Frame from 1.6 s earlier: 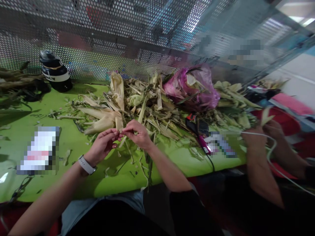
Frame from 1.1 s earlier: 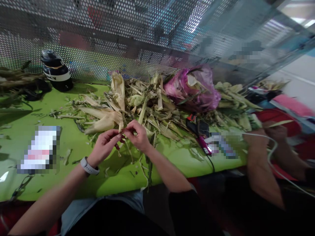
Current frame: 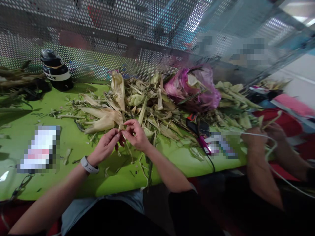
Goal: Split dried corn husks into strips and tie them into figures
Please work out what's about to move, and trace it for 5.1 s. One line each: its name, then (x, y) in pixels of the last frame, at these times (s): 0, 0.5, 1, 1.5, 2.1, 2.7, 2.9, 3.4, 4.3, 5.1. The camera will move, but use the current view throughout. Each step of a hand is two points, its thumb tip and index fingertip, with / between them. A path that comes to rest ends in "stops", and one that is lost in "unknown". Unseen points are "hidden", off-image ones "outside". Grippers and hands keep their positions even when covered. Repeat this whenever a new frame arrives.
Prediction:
knotted corn husk figure: (125, 140) (125, 140) (125, 140) (125, 140) (125, 140) (125, 140) (125, 140) (125, 140) (125, 140) (125, 132)
left hand: (123, 134)/(123, 138) (118, 132)/(118, 133) (122, 133)/(121, 136) (119, 132)/(115, 135) (118, 131)/(116, 133) (121, 134)/(121, 137) (120, 132)/(120, 136) (122, 132)/(120, 139) (129, 135)/(125, 134) (116, 138)/(117, 138)
right hand: (122, 133)/(124, 126) (122, 134)/(122, 132) (121, 131)/(124, 131) (121, 134)/(121, 132) (121, 133)/(121, 132) (122, 130)/(122, 123) (122, 132)/(121, 127) (123, 133)/(124, 134) (139, 120)/(140, 126) (133, 130)/(131, 135)

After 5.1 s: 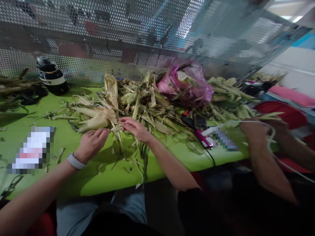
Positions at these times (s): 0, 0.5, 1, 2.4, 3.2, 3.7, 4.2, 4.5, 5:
knotted corn husk figure: (117, 129) (115, 136) (114, 134) (113, 131) (114, 132) (114, 131) (110, 133) stops
left hand: (108, 135)/(110, 135) (112, 136)/(114, 137) (112, 135)/(114, 133) (113, 136)/(114, 130) (113, 138)/(115, 131) (112, 136)/(113, 133) (112, 135)/(113, 132) (112, 135)/(109, 123) (109, 134)/(107, 123)
right hand: (123, 125)/(123, 131) (119, 135)/(121, 138) (117, 134)/(118, 136) (115, 133)/(116, 136) (113, 136)/(114, 143) (117, 128)/(117, 130) (114, 135)/(113, 135) (113, 138)/(109, 138) (114, 141)/(108, 138)

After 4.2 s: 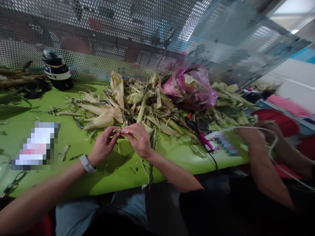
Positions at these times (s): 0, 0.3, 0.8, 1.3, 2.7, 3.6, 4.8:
knotted corn husk figure: (119, 132) (119, 133) (118, 133) (118, 132) (122, 133) (123, 131) (87, 100)
left hand: (121, 134)/(121, 131) (121, 133)/(117, 121) (118, 133)/(114, 121) (119, 134)/(113, 119) (121, 138)/(121, 142) (123, 137)/(120, 144) (87, 109)/(91, 110)
right hand: (123, 134)/(121, 134) (121, 137)/(118, 136) (122, 140)/(116, 137) (120, 142)/(113, 140) (123, 132)/(124, 131) (122, 137)/(124, 136) (146, 116)/(146, 116)

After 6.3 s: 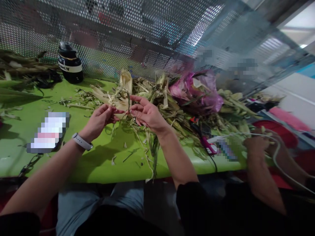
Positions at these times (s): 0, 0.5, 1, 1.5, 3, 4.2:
knotted corn husk figure: (111, 100) (104, 96) (103, 96) (112, 102) (115, 107) (99, 96)
left hand: (113, 106)/(113, 111) (106, 102)/(107, 107) (106, 103)/(107, 107) (113, 107)/(114, 111) (115, 115)/(120, 114) (100, 104)/(102, 104)
right hand: (131, 111)/(128, 99) (131, 121)/(124, 119) (124, 116)/(122, 116) (126, 106)/(128, 110) (123, 107)/(126, 110) (151, 97)/(149, 101)

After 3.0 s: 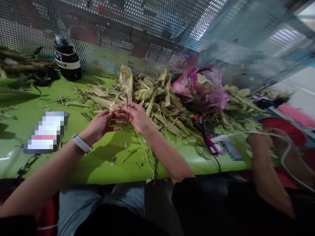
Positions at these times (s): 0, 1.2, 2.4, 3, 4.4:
knotted corn husk figure: (114, 106) (96, 95) (104, 99) (103, 94) (109, 101)
left hand: (114, 114)/(119, 114) (98, 103)/(100, 103) (107, 106)/(108, 109) (106, 102)/(106, 106) (111, 107)/(112, 112)
right hand: (122, 106)/(125, 109) (151, 95)/(150, 99) (133, 113)/(137, 118) (126, 123)/(127, 123) (143, 110)/(145, 111)

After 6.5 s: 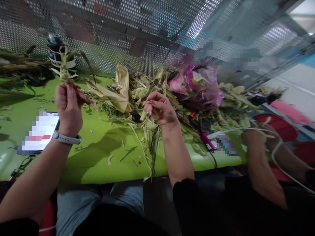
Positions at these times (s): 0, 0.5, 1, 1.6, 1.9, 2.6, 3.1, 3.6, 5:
knotted corn husk figure: (64, 72) (20, 61) (3, 59) (97, 91) (85, 88) (112, 105) (97, 89) (93, 85) (99, 87)
left hand: (72, 85)/(75, 90) (40, 80)/(42, 85) (27, 80)/(30, 81) (99, 101)/(102, 104) (88, 94)/(89, 98) (112, 112)/(112, 114) (96, 100)/(97, 101) (90, 94)/(92, 100) (95, 95)/(94, 102)
right hand: (150, 99)/(146, 100) (131, 120)/(131, 119) (118, 132)/(116, 131) (110, 121)/(110, 123) (147, 103)/(146, 108) (126, 123)/(124, 126) (137, 107)/(138, 113) (155, 112)/(154, 113) (135, 118)/(140, 114)

